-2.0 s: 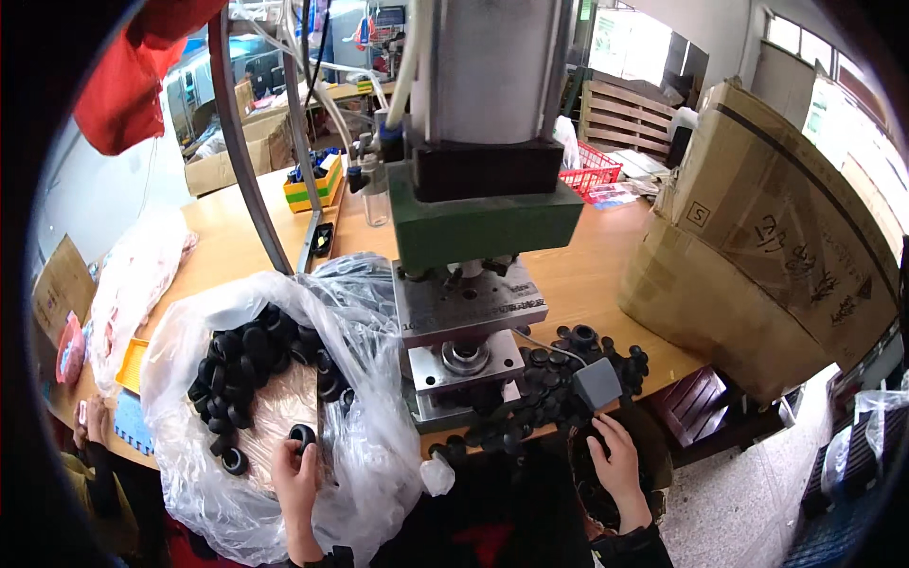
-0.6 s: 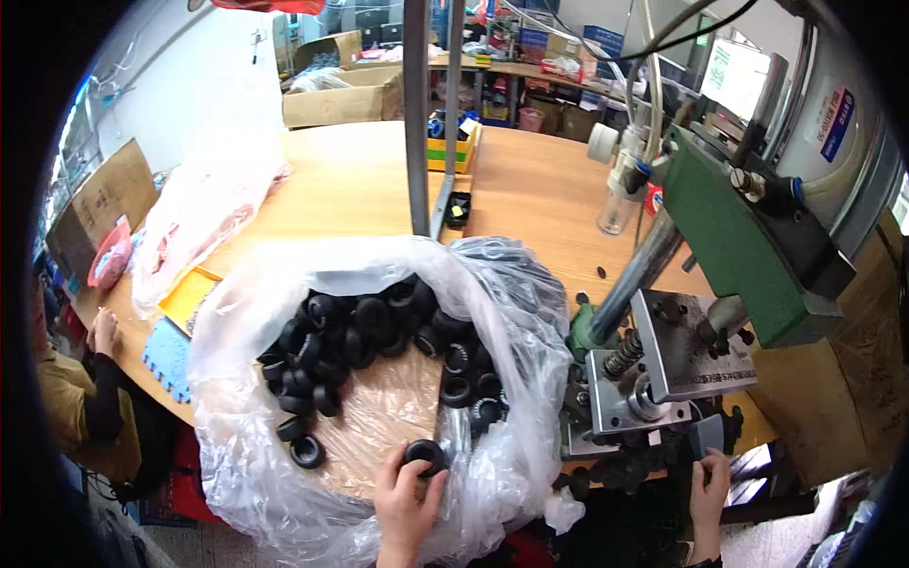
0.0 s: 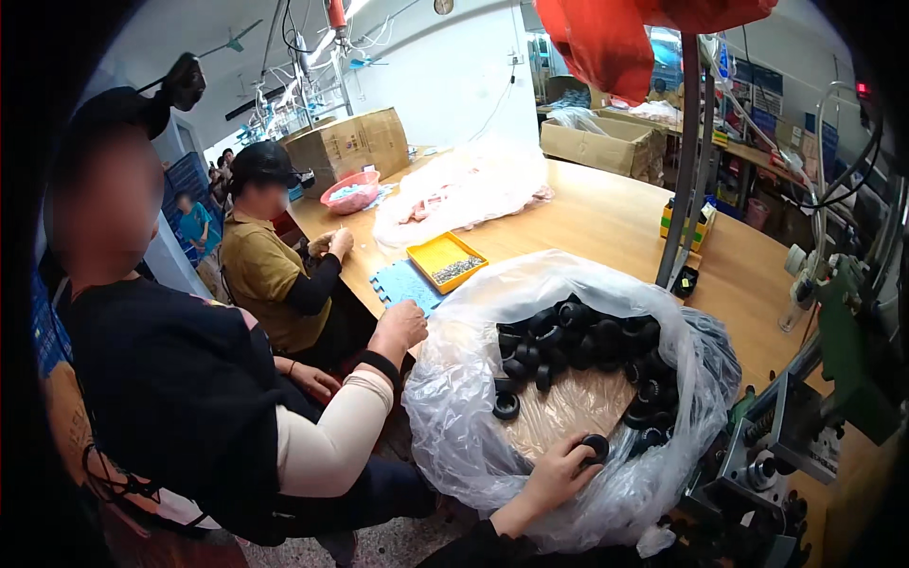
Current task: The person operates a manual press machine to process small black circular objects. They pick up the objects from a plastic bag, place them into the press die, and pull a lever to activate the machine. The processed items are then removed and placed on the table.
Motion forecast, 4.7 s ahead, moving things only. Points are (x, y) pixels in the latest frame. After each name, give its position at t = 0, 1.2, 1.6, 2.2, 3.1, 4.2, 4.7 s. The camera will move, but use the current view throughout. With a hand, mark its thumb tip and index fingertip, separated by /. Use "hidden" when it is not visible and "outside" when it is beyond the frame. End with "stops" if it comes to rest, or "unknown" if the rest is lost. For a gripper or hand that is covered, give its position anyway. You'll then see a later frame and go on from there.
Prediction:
black rubber ring: (592, 449) (596, 448) (599, 450) (653, 467) (674, 505) (762, 460) (763, 461)
left hand: (600, 467)/(593, 452) (601, 464)/(595, 451) (606, 464)/(600, 450) (644, 485)/(646, 455) (672, 527)/(683, 479) (758, 470)/(760, 437) (742, 473)/(746, 431)
right hand: outside (804, 555)/(826, 543) unknown

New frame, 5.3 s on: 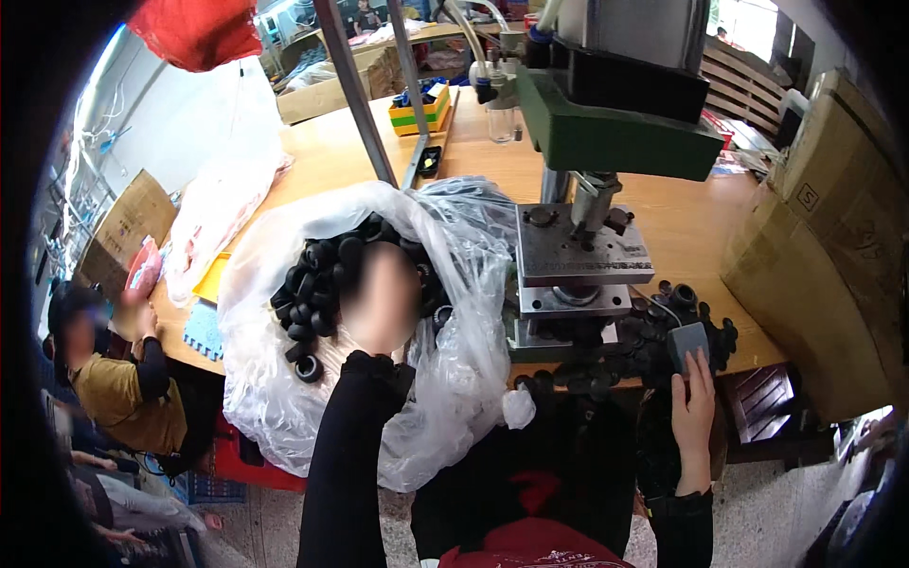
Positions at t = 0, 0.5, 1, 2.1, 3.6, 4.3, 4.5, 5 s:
black rubber ring: (579, 276) (582, 274) (644, 336) hidden hidden hidden hidden hidden
black rubber ring: hidden (416, 290) (506, 362) (559, 311) (586, 259) (586, 259) (586, 259) hidden
left hand: (411, 273)/(395, 252) (424, 305)/(404, 272) (513, 390)/(496, 328) (567, 336)/(540, 289) (460, 307)/(451, 287) (521, 156)/(549, 127) (533, 135)/(550, 113) (484, 120)/(493, 109)
right hand: (681, 375)/(691, 354) (594, 303)/(622, 270) (638, 350)/(663, 329) (628, 408)/(625, 397) (681, 371)/(691, 353) (711, 417)/(713, 403) (713, 422)/(714, 410) (706, 415)/(707, 402)

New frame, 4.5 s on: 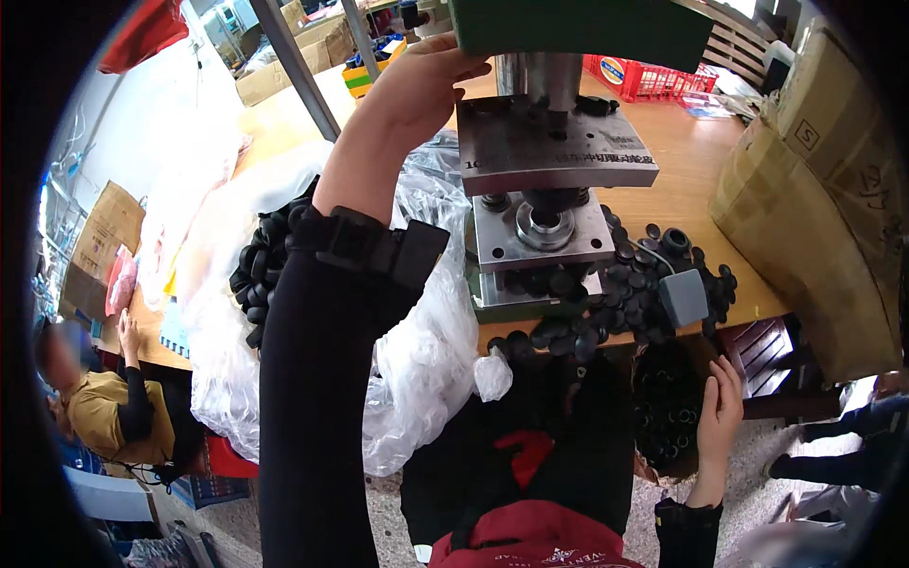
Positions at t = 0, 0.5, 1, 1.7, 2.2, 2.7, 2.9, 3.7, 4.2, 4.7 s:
left hand: (477, 63)/(495, 38) (419, 55)/(430, 43) (463, 69)/(468, 46) (494, 72)/(502, 62) (496, 71)/(506, 57) (501, 61)/(507, 51) (504, 67)/(511, 60) (477, 75)/(485, 74) (361, 335)/(379, 328) (351, 412)/(365, 395)
right hand: (715, 379)/(714, 365) (707, 373)/(707, 358) (708, 373)/(711, 360) (706, 363)/(701, 353) (706, 363)/(702, 353) (700, 361)/(697, 351) (699, 358)/(695, 349) (692, 349)/(689, 334) (674, 345)/(674, 336) (656, 350)/(656, 335)

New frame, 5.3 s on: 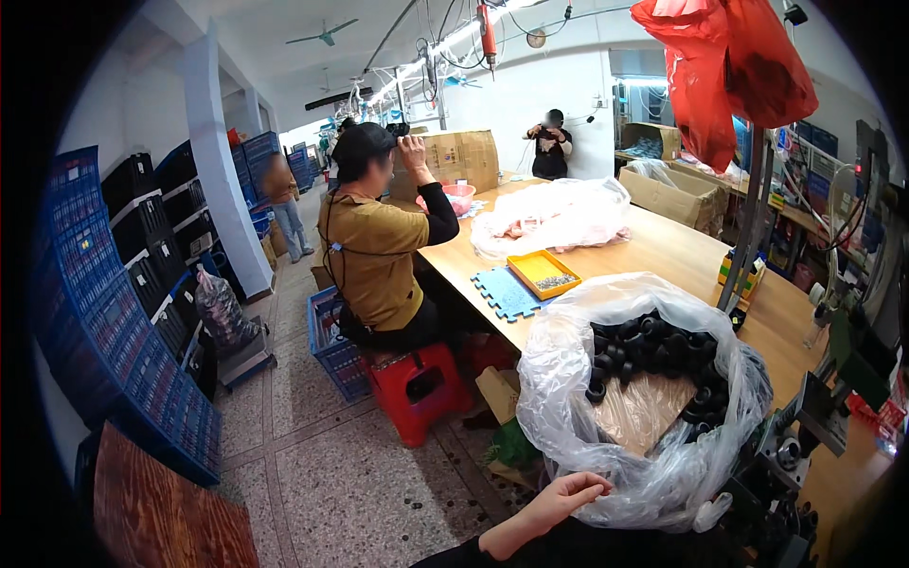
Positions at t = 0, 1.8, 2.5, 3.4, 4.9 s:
left hand: (600, 487)/(611, 487) (801, 456)/(794, 432) (804, 450)/(803, 428) (715, 567)/(740, 553) (677, 449)/(687, 435)
right hand: outside/(750, 567) outside outside (706, 567)/(727, 548) outside

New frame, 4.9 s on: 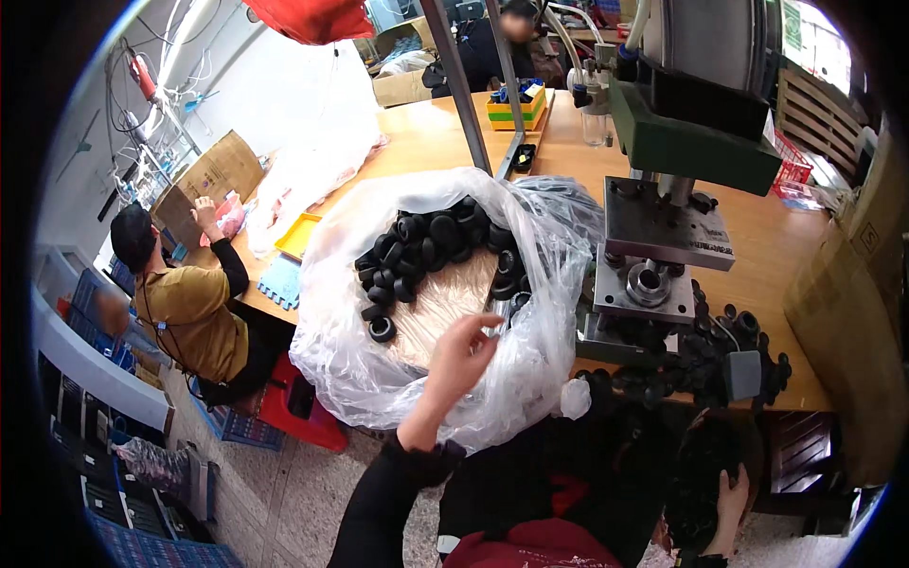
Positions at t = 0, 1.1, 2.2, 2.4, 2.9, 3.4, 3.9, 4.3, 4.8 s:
black rubber ring: hidden (626, 281) (650, 270) (646, 276) (645, 277) (645, 277) (645, 277) (634, 278) (670, 427)
left hand: (495, 342)/(497, 322) (627, 301)/(616, 260) (654, 293)/(633, 247) (635, 316)/(622, 275) (536, 352)/(535, 336) (529, 365)/(531, 353) (630, 319)/(607, 279) (647, 289)/(623, 254) (655, 461)/(686, 396)
right hand: (725, 473)/(743, 463) (700, 419)/(706, 403) (728, 360)/(742, 343) (732, 358)/(744, 343) (731, 354)/(740, 344) (734, 371)/(747, 352) (735, 419)/(747, 404) (728, 421)/(737, 405) (654, 438)/(670, 402)

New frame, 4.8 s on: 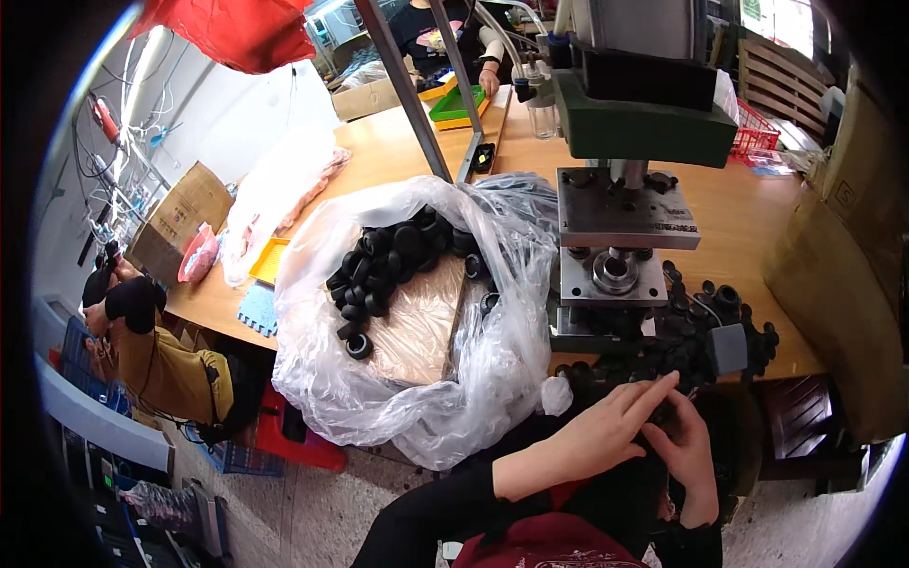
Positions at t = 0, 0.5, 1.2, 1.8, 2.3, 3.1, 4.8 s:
black rubber ring: (476, 267) (475, 267) (508, 278) (595, 269) (608, 266) (613, 268) hidden
left hand: (649, 449)/(674, 381) (483, 276)/(469, 254) (518, 296)/(501, 260) (606, 293)/(589, 252) (622, 284)/(608, 251) (562, 319)/(541, 277) (487, 368)/(482, 334)
right hand: (647, 426)/(660, 388) (706, 429)/(723, 407) (724, 426)/(730, 411) (716, 425)/(718, 412) (706, 400)/(711, 384) (711, 349)/(728, 329) (720, 454)/(742, 446)

